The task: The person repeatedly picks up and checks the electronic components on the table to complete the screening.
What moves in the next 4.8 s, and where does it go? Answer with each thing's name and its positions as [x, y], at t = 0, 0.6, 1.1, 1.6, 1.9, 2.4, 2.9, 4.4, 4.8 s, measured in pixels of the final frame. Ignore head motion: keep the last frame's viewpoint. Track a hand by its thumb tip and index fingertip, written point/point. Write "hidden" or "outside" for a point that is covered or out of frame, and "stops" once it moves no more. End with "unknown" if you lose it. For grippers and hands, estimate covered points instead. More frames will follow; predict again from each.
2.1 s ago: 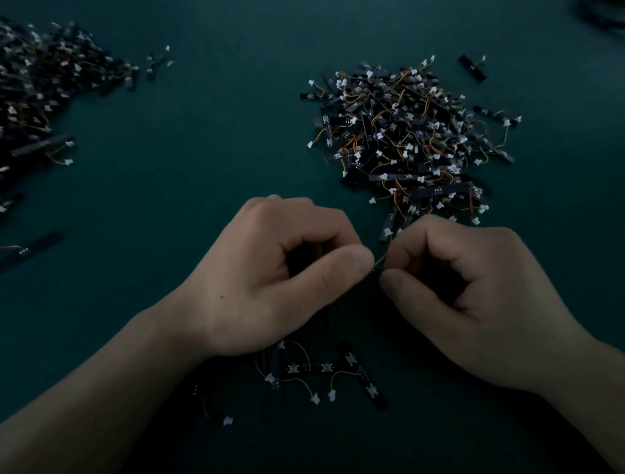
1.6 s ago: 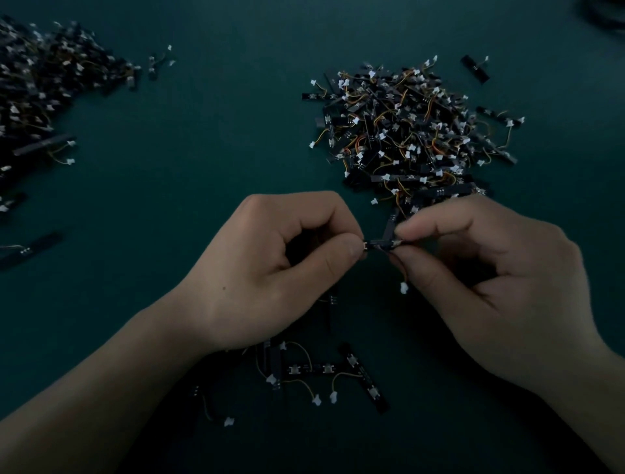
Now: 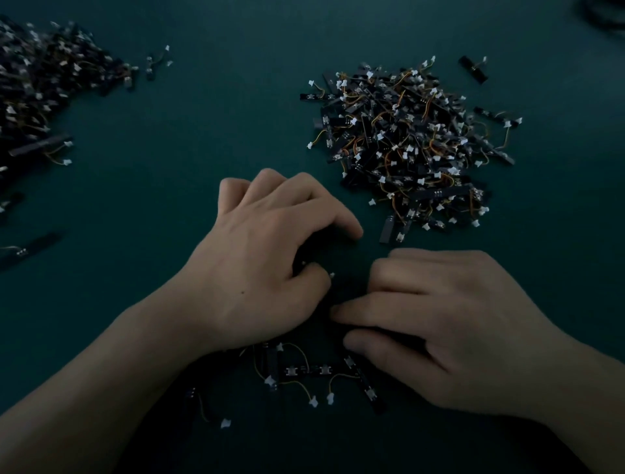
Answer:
black circuit strip with wire and white plug: hidden [369, 268] [374, 249] [371, 260] [370, 272] [376, 268] hidden hidden hidden
black circuit strip with wire and white plug: [361, 378] [361, 378] [361, 378] [361, 378] [361, 378] [361, 378] [364, 341] [374, 254] [372, 259]
left hand: [310, 274]/[359, 237] [362, 254]/[361, 260] [363, 241]/[350, 261] [364, 255]/[350, 277] [362, 264]/[346, 289] [355, 259]/[373, 230] [296, 274]/[375, 224] [363, 249]/[333, 268] [353, 250]/[328, 268]

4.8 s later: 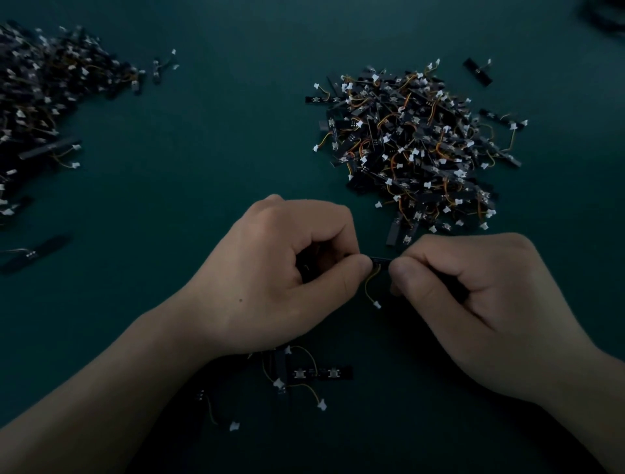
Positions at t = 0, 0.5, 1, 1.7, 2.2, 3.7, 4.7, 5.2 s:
black circuit strip with wire and white plug: [381, 262] [426, 201] hidden hidden hidden hidden hidden hidden
black circuit strip with wire and white plug: hidden hidden [356, 247] [377, 261] [380, 256] hidden hidden hidden
black circuit strip with wire and white plug: hidden hidden hidden hidden hidden [384, 270] [385, 250] [382, 255]
left hand: [361, 252]/[336, 271] [307, 235]/[285, 257] [300, 229]/[342, 218] [364, 239]/[352, 270] [358, 247]/[346, 261] [373, 256]/[367, 255] [364, 240]/[350, 265] [367, 247]/[344, 271]
right hand: [398, 258]/[411, 300] [436, 229]/[415, 272] [361, 298]/[357, 241] [392, 258]/[391, 253] [397, 253]/[414, 290] [395, 260]/[395, 287] [411, 247]/[388, 243] [397, 251]/[406, 291]

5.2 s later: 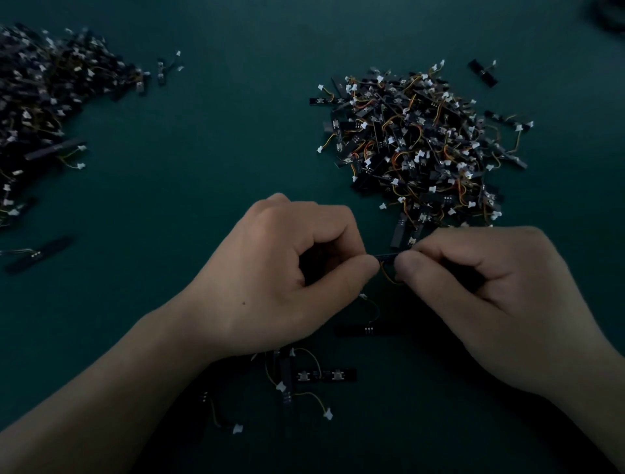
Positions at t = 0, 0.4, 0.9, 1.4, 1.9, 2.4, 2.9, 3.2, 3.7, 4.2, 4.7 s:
black circuit strip with wire and white plug: [387, 257] [386, 270] hidden hidden hidden hidden hidden hidden hidden hidden hidden
black circuit strip with wire and white plug: [369, 329] [369, 329] [370, 325] [386, 281] [390, 263] [368, 251] [363, 254] [364, 259] hidden hidden hidden
black circuit strip with wire and white plug: [321, 375] [321, 375] [321, 375] [321, 375] [321, 375] [321, 375] [321, 375] [321, 375] [321, 375] [367, 277] [366, 265]
left hand: [372, 249]/[349, 273] [372, 260]/[347, 281] [372, 312]/[375, 292] [375, 248]/[369, 250] [351, 204]/[363, 198] [357, 254]/[339, 277] [350, 245]/[334, 278] [345, 248]/[336, 279] [295, 174]/[331, 210] [345, 241]/[330, 281] [344, 245]/[313, 273]
right hand: [402, 253]/[411, 293] [403, 264]/[432, 309] [446, 221]/[406, 241] [410, 252]/[418, 297] [417, 254]/[414, 287] [389, 246]/[397, 276] [377, 247]/[397, 283] [382, 252]/[402, 289] [330, 375]/[335, 337] [377, 284]/[390, 294] [382, 264]/[396, 303]

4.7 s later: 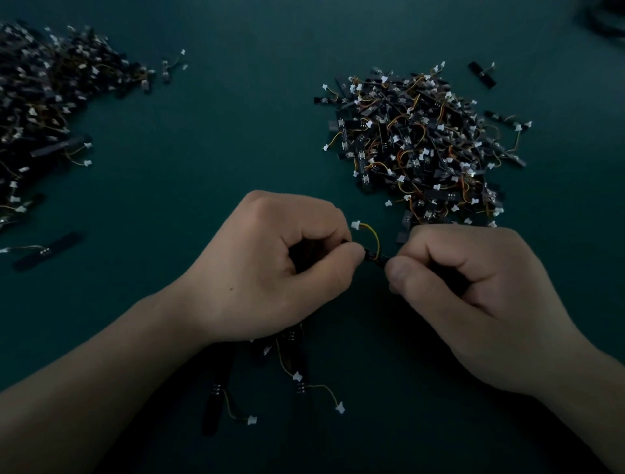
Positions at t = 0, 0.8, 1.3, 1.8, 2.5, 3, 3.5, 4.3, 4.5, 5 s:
black circuit strip with wire and white plug: [376, 259] [401, 216] [373, 223] stops
black circuit strip with wire and white plug: [300, 388] [300, 388] [300, 388] [320, 383] [366, 235] [385, 252] [382, 253] [430, 180] hidden hidden
black circuit strip with wire and white plug: [292, 336] [292, 336] [292, 336] [292, 336] [292, 336] [292, 336] [292, 336] [292, 336] [285, 350] [270, 356]
left hand: [354, 239]/[323, 268] [324, 180]/[353, 192] [325, 187]/[347, 219] [337, 205]/[351, 238] [361, 231]/[369, 237] [363, 251]/[374, 251] [363, 241]/[339, 264] [285, 269]/[313, 269] [311, 295]/[324, 280] [329, 277]/[330, 277]
right hand: [392, 257]/[405, 296] [418, 230]/[417, 262] [418, 212]/[414, 285] [337, 355]/[352, 354] [434, 215]/[390, 271] [408, 245]/[410, 281] [396, 253]/[406, 280] [453, 202]/[420, 231] [429, 219]/[405, 214] [406, 238]/[389, 249]

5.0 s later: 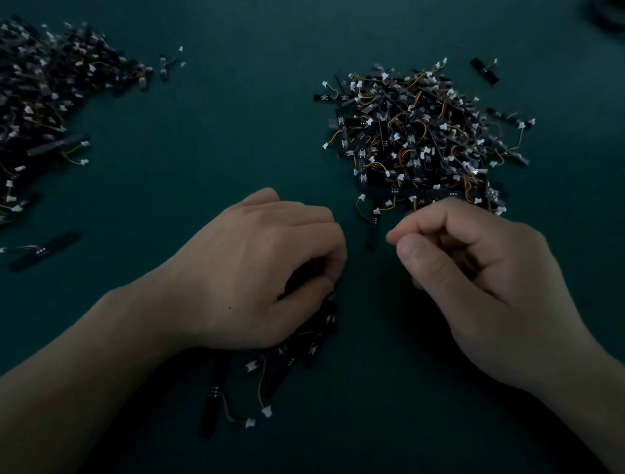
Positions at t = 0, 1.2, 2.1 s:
left hand: [328, 277]/[329, 277] [352, 243]/[337, 265] [354, 244]/[332, 264]
right hand: [406, 238]/[389, 249] [391, 252]/[400, 291] [387, 261]/[415, 307]

